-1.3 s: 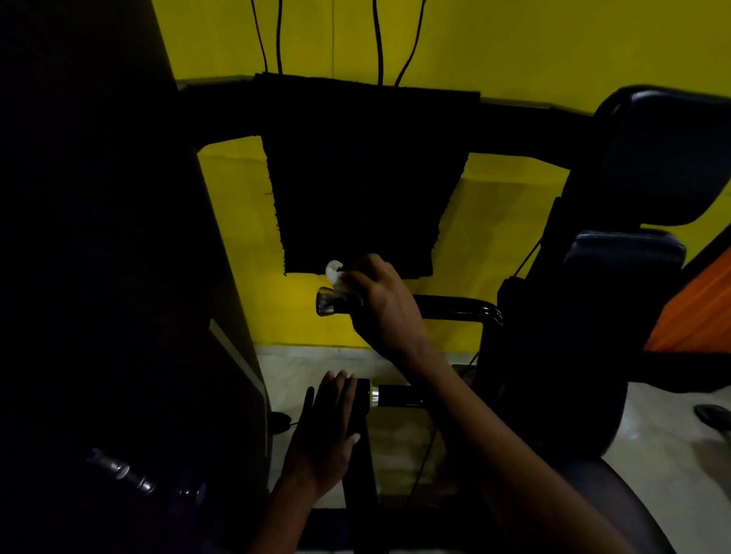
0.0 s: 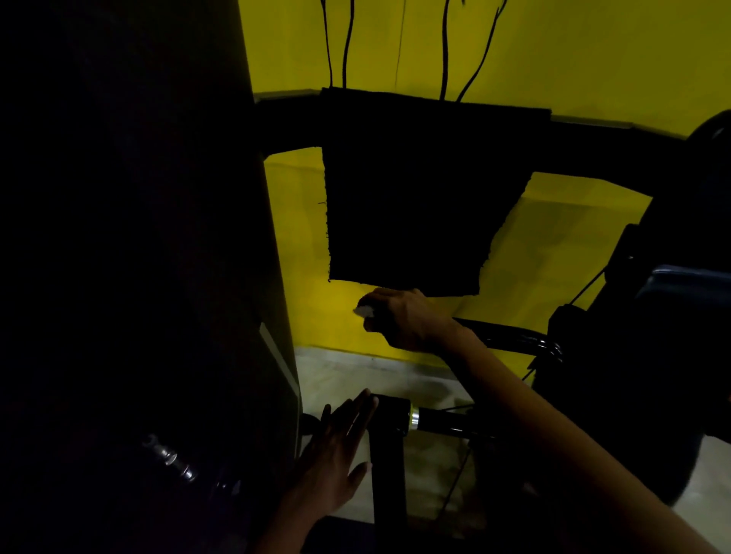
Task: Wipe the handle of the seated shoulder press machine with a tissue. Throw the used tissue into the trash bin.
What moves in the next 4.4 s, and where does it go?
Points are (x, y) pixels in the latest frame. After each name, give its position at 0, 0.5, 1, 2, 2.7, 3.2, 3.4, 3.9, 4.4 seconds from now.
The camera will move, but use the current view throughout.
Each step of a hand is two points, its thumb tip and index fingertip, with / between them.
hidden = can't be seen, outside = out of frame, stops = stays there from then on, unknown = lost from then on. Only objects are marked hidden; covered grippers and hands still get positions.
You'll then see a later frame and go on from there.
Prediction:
white tissue: (363, 311) (362, 313) (361, 314) (379, 287) (609, 264) outside hidden hidden hidden

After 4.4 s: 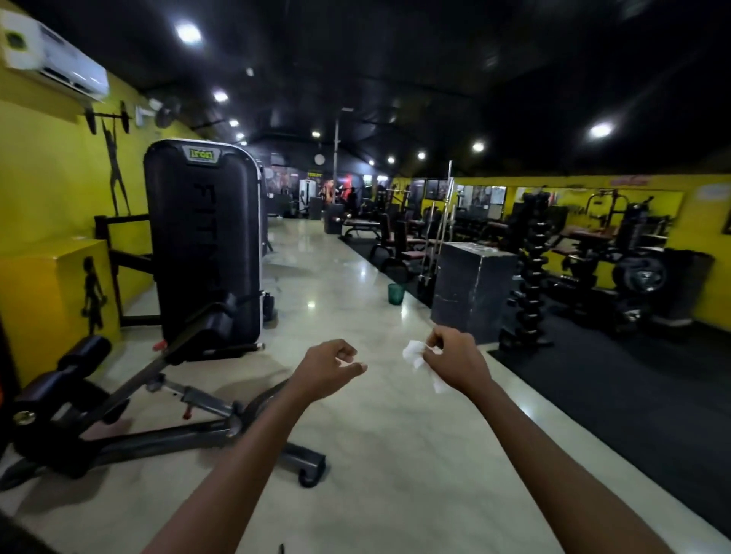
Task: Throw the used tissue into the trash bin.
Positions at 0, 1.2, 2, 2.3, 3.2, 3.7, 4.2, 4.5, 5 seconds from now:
white tissue: (416, 354) (466, 273) (454, 252) (443, 246) (430, 237) (423, 232) (417, 228) (411, 231) (406, 240)
left hand: (365, 365)/(355, 357) (441, 277)/(435, 275) (433, 251)/(428, 250) (426, 243)/(421, 241) (415, 235)/(411, 234) (411, 231)/(408, 231) (407, 228)/(405, 229) (402, 232)/(399, 232) (399, 240)/(397, 241)
right hand: (425, 349)/(431, 351) (469, 270)/(471, 270) (456, 248)/(458, 249) (445, 242)/(447, 242) (431, 233)/(432, 234) (423, 228)/(425, 229) (418, 225)/(420, 226) (412, 228)/(414, 228) (407, 239)/(408, 239)

